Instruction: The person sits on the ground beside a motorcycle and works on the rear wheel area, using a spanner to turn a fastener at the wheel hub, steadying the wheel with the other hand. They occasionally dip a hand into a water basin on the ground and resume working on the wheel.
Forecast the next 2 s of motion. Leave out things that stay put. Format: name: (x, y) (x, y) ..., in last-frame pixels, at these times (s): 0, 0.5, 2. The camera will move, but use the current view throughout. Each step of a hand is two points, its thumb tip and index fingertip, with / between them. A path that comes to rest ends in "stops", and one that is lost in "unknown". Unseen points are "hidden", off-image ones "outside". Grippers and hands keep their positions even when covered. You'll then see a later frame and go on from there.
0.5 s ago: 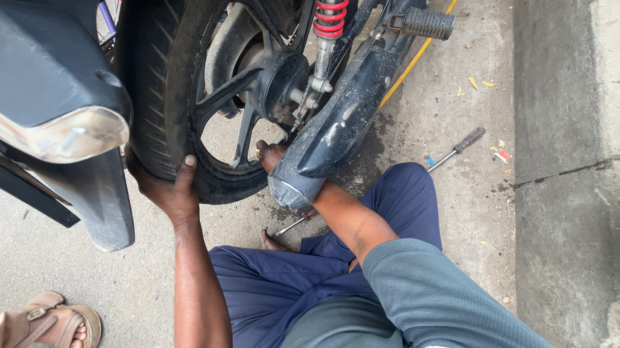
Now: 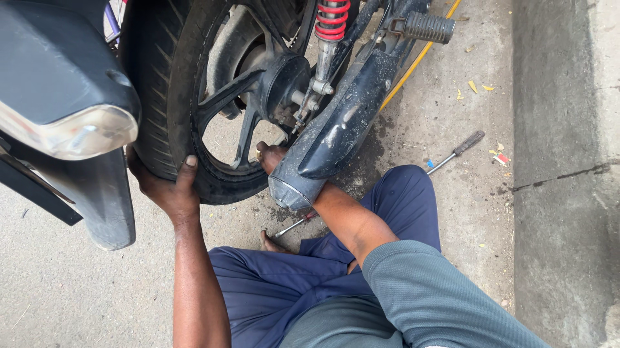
black motorcycle wheel with tire: (228, 103) (225, 99) (261, 139)
left hand: (195, 155)/(129, 145) (194, 153)/(144, 140) (216, 119)/(200, 122)
right hand: (264, 159)/(266, 147) (265, 154)/(262, 143) (296, 172)/(295, 160)

